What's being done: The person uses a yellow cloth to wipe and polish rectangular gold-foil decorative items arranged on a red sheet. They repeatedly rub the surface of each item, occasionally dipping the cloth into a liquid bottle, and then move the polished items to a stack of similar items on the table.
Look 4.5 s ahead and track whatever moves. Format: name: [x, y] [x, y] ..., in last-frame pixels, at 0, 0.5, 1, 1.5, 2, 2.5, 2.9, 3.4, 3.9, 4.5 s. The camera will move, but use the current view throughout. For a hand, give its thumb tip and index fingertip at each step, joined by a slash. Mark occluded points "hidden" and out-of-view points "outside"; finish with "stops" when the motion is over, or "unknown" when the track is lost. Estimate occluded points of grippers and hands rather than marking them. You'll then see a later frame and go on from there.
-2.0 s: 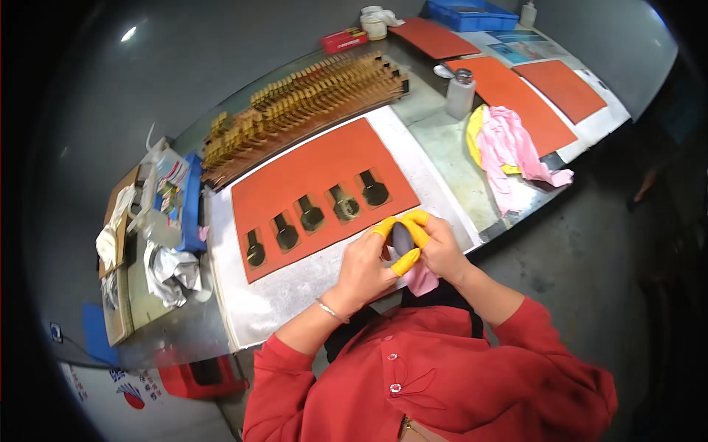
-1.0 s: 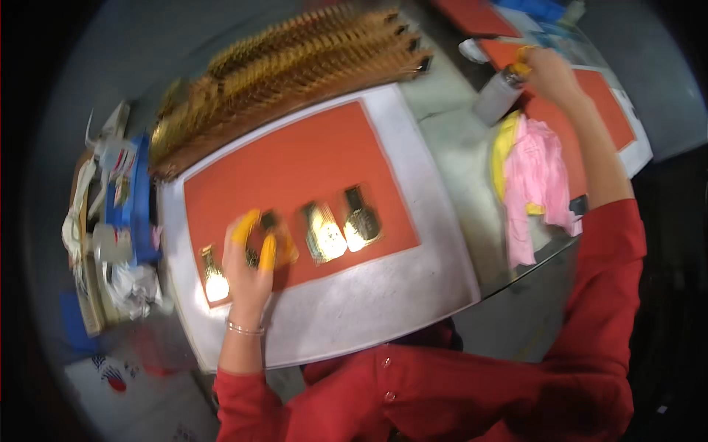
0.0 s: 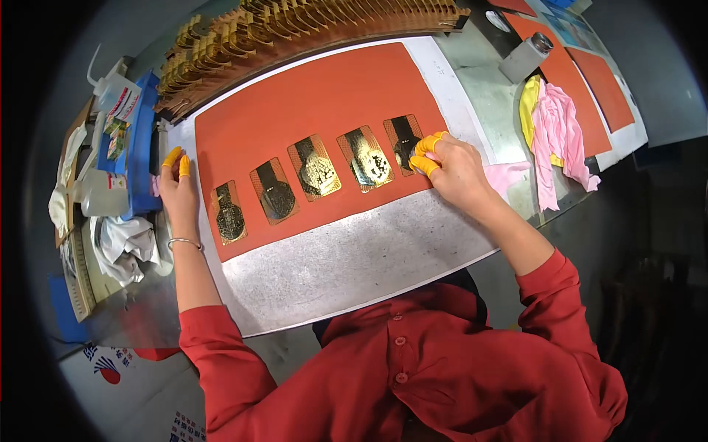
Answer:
pink polishing cloth with dark pad: [500, 177] [501, 186] [494, 176] [496, 169] [491, 165] [494, 159] [496, 169] [494, 158] [503, 158] [502, 162]
right hand: [421, 160]/[424, 155] [419, 151]/[420, 145] [419, 157]/[418, 152] [416, 143]/[413, 136] [413, 144]/[410, 137] [412, 137]/[413, 133] [425, 168]/[424, 161] [419, 146]/[420, 141] [420, 141]/[421, 137] [427, 152]/[425, 147]

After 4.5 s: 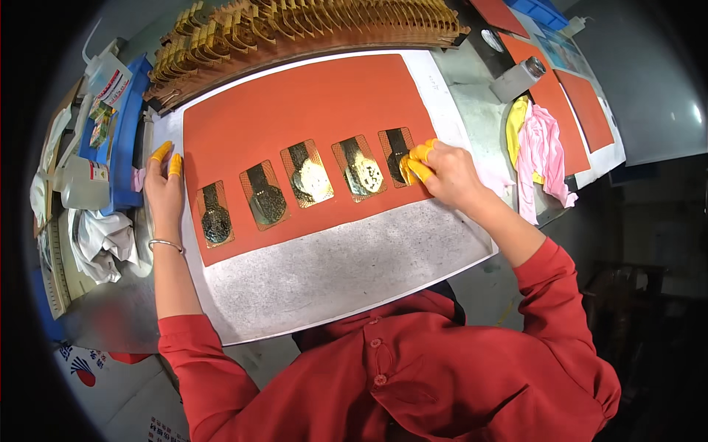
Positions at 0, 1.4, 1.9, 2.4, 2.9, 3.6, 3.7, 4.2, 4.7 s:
pink polishing cloth with dark pad: [490, 179] [480, 154] [479, 153] [479, 148] [485, 156] [478, 147] [473, 148] [471, 147] [475, 153]
right hand: [418, 165]/[416, 159] [404, 134]/[405, 130] [406, 139]/[406, 135] [401, 133]/[402, 129] [408, 138]/[406, 133] [409, 131]/[408, 126] [410, 138]/[409, 135] [412, 165]/[409, 162] [403, 162]/[398, 158]

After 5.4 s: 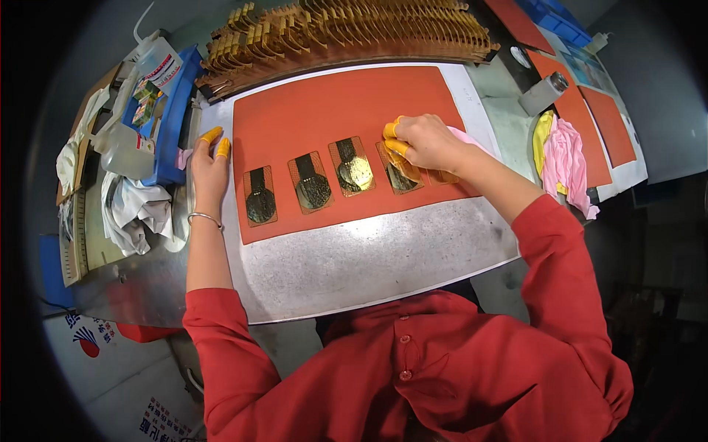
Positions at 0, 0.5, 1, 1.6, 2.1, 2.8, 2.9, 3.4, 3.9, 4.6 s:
pink polishing cloth with dark pad: [461, 137] [446, 127] [424, 139] [398, 152] [359, 127] [337, 142] [328, 163] [520, 186] [512, 187] [514, 174]
left hand: [221, 144]/[219, 132] [223, 145]/[218, 133] [227, 145]/[221, 134] [227, 142]/[221, 132] [230, 139]/[223, 130] [233, 137]/[226, 128] [231, 140]/[224, 130] [263, 139]/[242, 114] [439, 188]/[432, 131] [455, 185]/[444, 158]
right hand: [393, 150]/[398, 147] [375, 136]/[379, 133] [349, 169]/[347, 163] [327, 189]/[323, 184] [307, 163]/[304, 158] [260, 189]/[259, 185] [269, 217]/[269, 212] [517, 141]/[508, 138] [497, 137]/[493, 136] [506, 135]/[501, 132]

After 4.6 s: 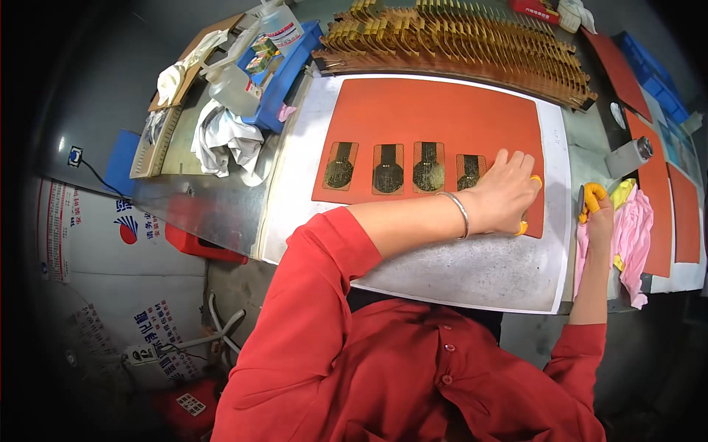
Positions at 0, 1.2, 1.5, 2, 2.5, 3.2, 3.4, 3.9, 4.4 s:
pink polishing cloth with dark pad: [582, 234] [591, 240] [590, 242] [586, 243] [571, 245] stops
rectangular gold foil plate: [428, 167] [428, 167] [428, 167] [428, 167] [428, 167] [428, 167] [433, 177] [439, 183] [437, 191]
left hand: [520, 220]/[519, 191] [348, 139]/[369, 130] [335, 143]/[362, 128] [364, 152]/[362, 122] [386, 196]/[398, 142] [417, 199]/[418, 136] [424, 201]/[437, 145] [429, 208]/[436, 150] [430, 220]/[444, 164]
right hand: [586, 191]/[583, 187] [599, 192]/[598, 185] [600, 193]/[599, 188] [597, 194]/[596, 187] [581, 186]/[580, 184] stops

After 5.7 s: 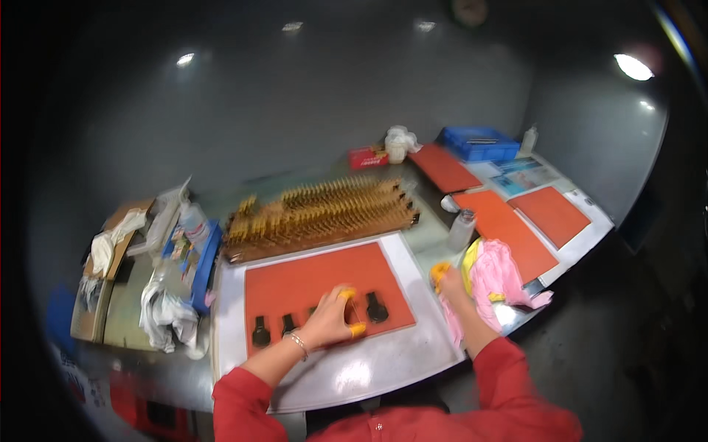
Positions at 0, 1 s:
pink polishing cloth with dark pad: [450, 315] [472, 290]
left hand: [359, 327]/[350, 294] [265, 346]/[264, 317]
right hand: [434, 271]/[432, 271] [482, 319]/[483, 311]

